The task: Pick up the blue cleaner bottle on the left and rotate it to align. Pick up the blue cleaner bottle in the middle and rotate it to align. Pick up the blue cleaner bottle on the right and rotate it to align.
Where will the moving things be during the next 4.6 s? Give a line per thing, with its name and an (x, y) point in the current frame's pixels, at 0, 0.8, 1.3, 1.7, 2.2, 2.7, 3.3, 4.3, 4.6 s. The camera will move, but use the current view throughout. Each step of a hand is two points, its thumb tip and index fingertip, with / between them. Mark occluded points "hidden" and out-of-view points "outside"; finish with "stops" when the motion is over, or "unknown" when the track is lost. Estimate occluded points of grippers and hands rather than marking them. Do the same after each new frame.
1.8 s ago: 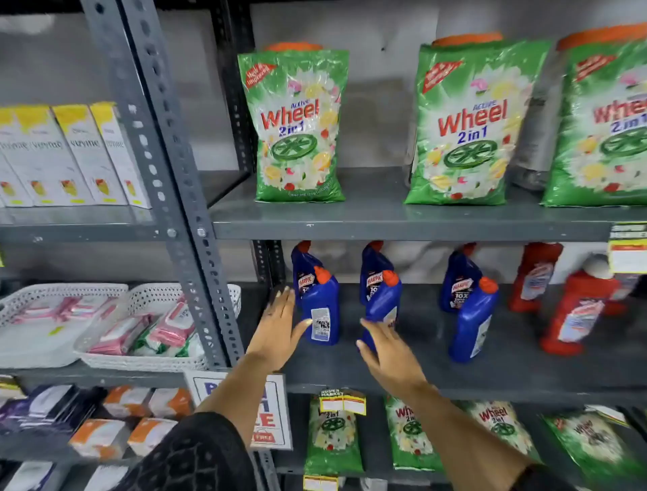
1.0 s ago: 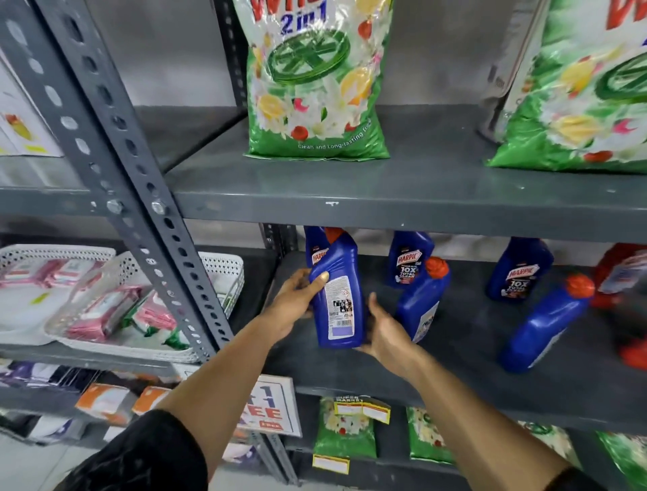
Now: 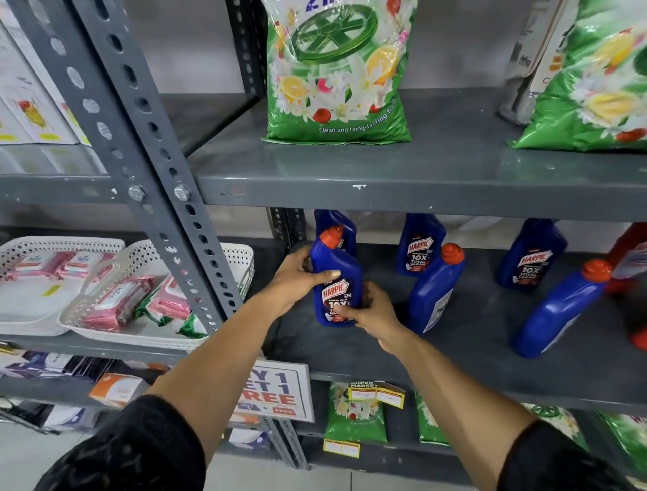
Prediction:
blue Harpic cleaner bottle: (434, 291) (434, 291) (436, 278) (424, 268) (434, 278) (439, 281) stops
blue Harpic cleaner bottle: (559, 311) (559, 311) (559, 311) (559, 311) (559, 311) (559, 311) (548, 301) (555, 289) (553, 296)
left hand: (338, 276)/(329, 253) (390, 307)/(380, 309) (427, 268)/(419, 266) (440, 242)/(415, 248) (432, 272)/(426, 253) (432, 294)/(430, 303) (554, 298)/(533, 296) (575, 289)/(568, 270) (570, 298)/(554, 277)
right hand: (334, 310)/(348, 289) (411, 331)/(419, 330) (434, 305)/(437, 294) (423, 302)/(432, 275) (429, 301)/(442, 282) (487, 324)/(486, 317) (552, 331)/(552, 314) (558, 317)/(554, 294) (553, 324)/(554, 303)

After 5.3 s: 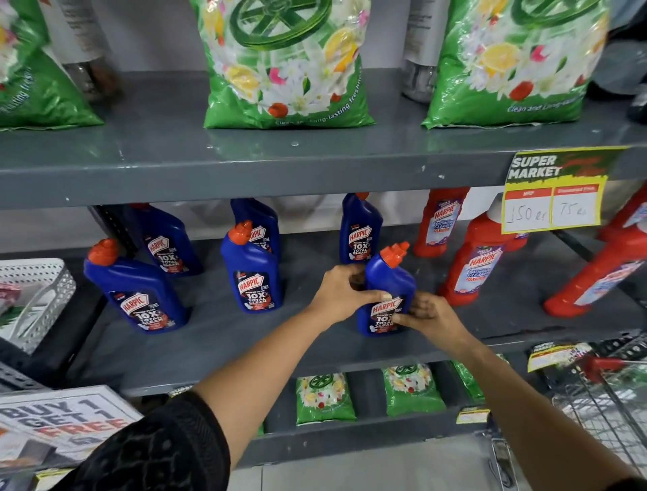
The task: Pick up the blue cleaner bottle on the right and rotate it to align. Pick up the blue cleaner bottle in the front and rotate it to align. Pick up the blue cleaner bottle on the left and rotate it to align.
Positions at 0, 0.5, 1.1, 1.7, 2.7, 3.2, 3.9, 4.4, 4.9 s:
blue Harpic cleaner bottle: (136, 291) (136, 291) (136, 291) (136, 291) (136, 291) (136, 291) (141, 289) (135, 312) (131, 317)
blue Harpic cleaner bottle: (252, 270) (252, 270) (252, 270) (259, 294) (263, 301) stops
left hand: (389, 298)/(381, 277) (388, 301)/(373, 269) (231, 279)/(195, 245) (248, 294)/(247, 276) (252, 303)/(251, 282) (248, 305)/(246, 282) (112, 279)/(99, 252) (102, 308)/(98, 278) (99, 313)/(95, 282)
right hand: (395, 320)/(395, 300) (399, 318)/(412, 300) (267, 299)/(283, 274) (264, 307)/(281, 281) (268, 316)/(287, 290) (268, 318)/(293, 277) (144, 301)/(163, 264) (130, 323)/(147, 290) (126, 330)/(144, 297)

